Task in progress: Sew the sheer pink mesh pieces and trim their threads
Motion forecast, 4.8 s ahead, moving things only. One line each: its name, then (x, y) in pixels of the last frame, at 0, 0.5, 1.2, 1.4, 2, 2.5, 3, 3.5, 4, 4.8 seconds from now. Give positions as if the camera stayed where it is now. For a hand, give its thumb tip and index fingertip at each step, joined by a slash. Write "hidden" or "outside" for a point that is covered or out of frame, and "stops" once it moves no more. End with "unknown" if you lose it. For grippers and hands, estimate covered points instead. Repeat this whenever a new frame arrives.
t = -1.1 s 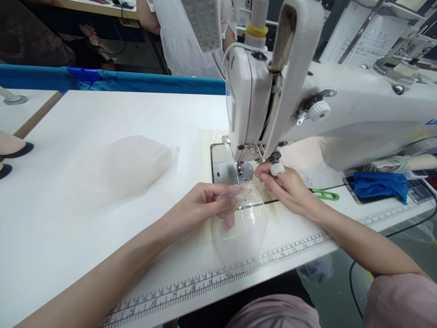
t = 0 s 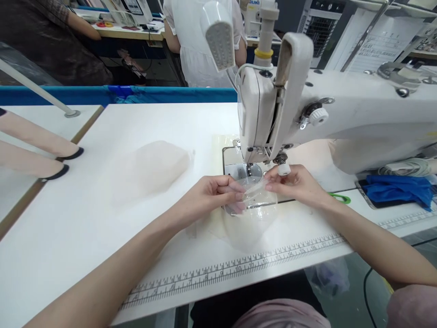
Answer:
sheer pink mesh piece: (251, 210) (260, 200) (264, 201) (266, 201) (276, 284) (102, 245) (147, 178) (150, 173) (156, 170) (161, 167)
left hand: (246, 195)/(245, 198) (257, 226)/(261, 230) (259, 228)/(268, 223) (260, 230)/(271, 226) (266, 253)/(277, 192) (75, 197)/(96, 212) (132, 151)/(138, 153) (121, 146)/(141, 140) (149, 150)/(146, 130) (195, 215)/(214, 193)
right hand: (264, 187)/(266, 185) (271, 174)/(262, 177) (268, 183)/(262, 178) (269, 181)/(263, 178) (266, 248)/(250, 252) (169, 222)/(145, 182) (172, 167)/(171, 145) (185, 162)/(175, 156) (194, 156)/(182, 150) (303, 173)/(288, 173)

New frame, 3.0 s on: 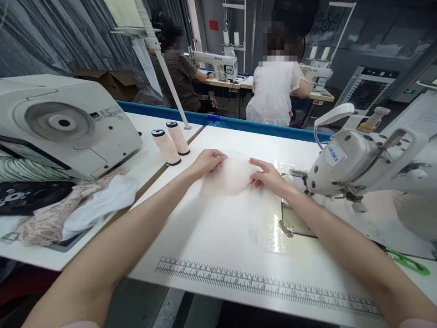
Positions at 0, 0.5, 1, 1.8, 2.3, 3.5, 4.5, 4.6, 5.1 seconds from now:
sheer pink mesh piece: (231, 180) (235, 177) (239, 176) stops
sheer pink mesh piece: hidden hidden hidden (374, 203) (363, 233) (328, 249) (324, 244) (326, 246) (328, 274)
left hand: (227, 159)/(227, 161) (228, 155)/(235, 153) (243, 161)/(239, 147) (270, 219)/(294, 206) (360, 277)/(338, 218) (323, 222)/(316, 224) (325, 226)/(318, 226) (322, 225)/(319, 222) (329, 237)/(317, 246)
right hand: (251, 177)/(249, 161) (258, 176)/(251, 169) (266, 173)/(256, 166) (368, 216)/(348, 211) (365, 228)/(358, 236) (332, 226)/(331, 226) (335, 227)/(328, 225) (336, 230)/(330, 228) (336, 235)/(330, 238)

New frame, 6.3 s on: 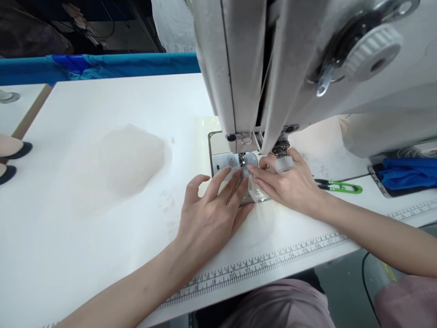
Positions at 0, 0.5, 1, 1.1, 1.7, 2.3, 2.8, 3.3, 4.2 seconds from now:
sheer pink mesh piece: (253, 206) (252, 204) (254, 195) (256, 193) (251, 189) (247, 183) (245, 189) (244, 183) (243, 176)
left hand: (250, 199)/(249, 179) (250, 197)/(249, 178) (249, 193)/(248, 172) (248, 191)/(248, 171) (230, 202)/(240, 210) (245, 182)/(236, 198) (242, 214)/(255, 207) (242, 208)/(253, 195) (239, 198)/(250, 185)
right hand: (256, 177)/(253, 171) (256, 174)/(254, 168) (257, 171)/(260, 170) (259, 170)/(258, 168) (266, 196)/(260, 195) (264, 173)/(252, 175) (265, 197)/(261, 203) (263, 189)/(257, 192) (258, 180)/(252, 182)

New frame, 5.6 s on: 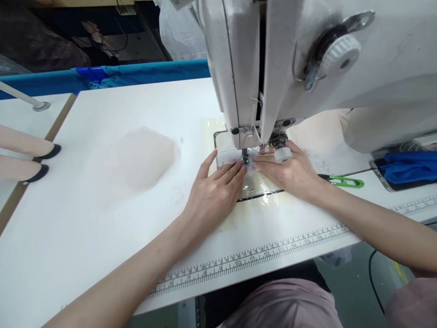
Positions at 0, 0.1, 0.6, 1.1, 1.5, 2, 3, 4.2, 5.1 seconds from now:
sheer pink mesh piece: (246, 162) (246, 162) (246, 162) (243, 172) (236, 174) (245, 177) stops
left hand: (243, 180)/(252, 171) (243, 180)/(251, 171) (243, 182)/(252, 171) (239, 184)/(236, 178) (224, 177)/(240, 169) (240, 180)/(251, 170) (246, 183)/(251, 170) (240, 193)/(254, 180) (239, 194)/(250, 180)
right hand: (263, 163)/(257, 167) (263, 163)/(258, 168) (264, 162)/(258, 166) (267, 169)/(250, 170) (264, 182)/(249, 185) (257, 180)/(252, 181) (260, 172)/(255, 165) (263, 194)/(260, 197) (265, 188)/(261, 197)

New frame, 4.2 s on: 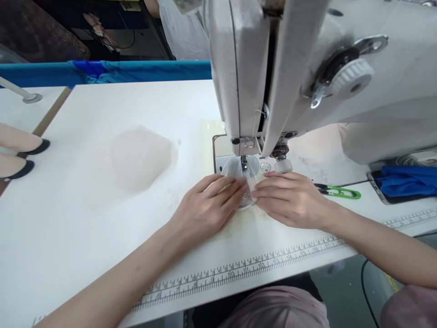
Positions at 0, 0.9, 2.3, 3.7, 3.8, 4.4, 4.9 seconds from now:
sheer pink mesh piece: (246, 184) (245, 183) (243, 174) (237, 205) (241, 210) (256, 205) (243, 208)
left hand: (237, 201)/(252, 187) (236, 201)/(248, 187) (241, 198)/(246, 180) (253, 237)/(268, 229) (240, 212)/(247, 199) (237, 194)/(232, 198) (218, 193)/(217, 184)
right hand: (261, 203)/(257, 206) (263, 197)/(258, 205) (255, 188)/(251, 180) (259, 205)/(241, 201) (260, 212)/(244, 216) (269, 189)/(272, 180) (259, 201)/(261, 197)

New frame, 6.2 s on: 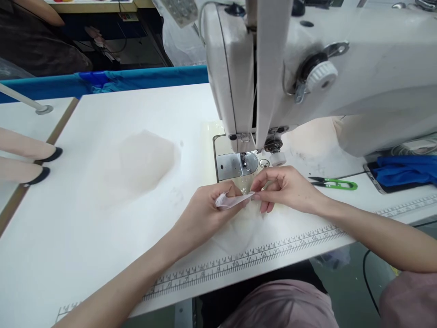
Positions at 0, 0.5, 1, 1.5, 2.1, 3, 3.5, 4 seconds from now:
sheer pink mesh piece: (242, 219) (243, 216) (241, 214) (243, 213) (242, 225) (250, 201) (251, 196) (251, 195)
left hand: (247, 199)/(224, 210) (247, 199)/(240, 196) (241, 195)/(247, 194) (241, 195)/(246, 195) (244, 207)/(252, 201) (243, 194)/(246, 176) (249, 200)/(254, 188) (247, 195)/(251, 180)
right hand: (251, 198)/(254, 192) (253, 198)/(252, 193) (254, 195)/(252, 186) (256, 194)/(251, 192) (261, 209)/(257, 219) (255, 176)/(252, 181) (251, 178)/(244, 166) (265, 179)/(250, 173)

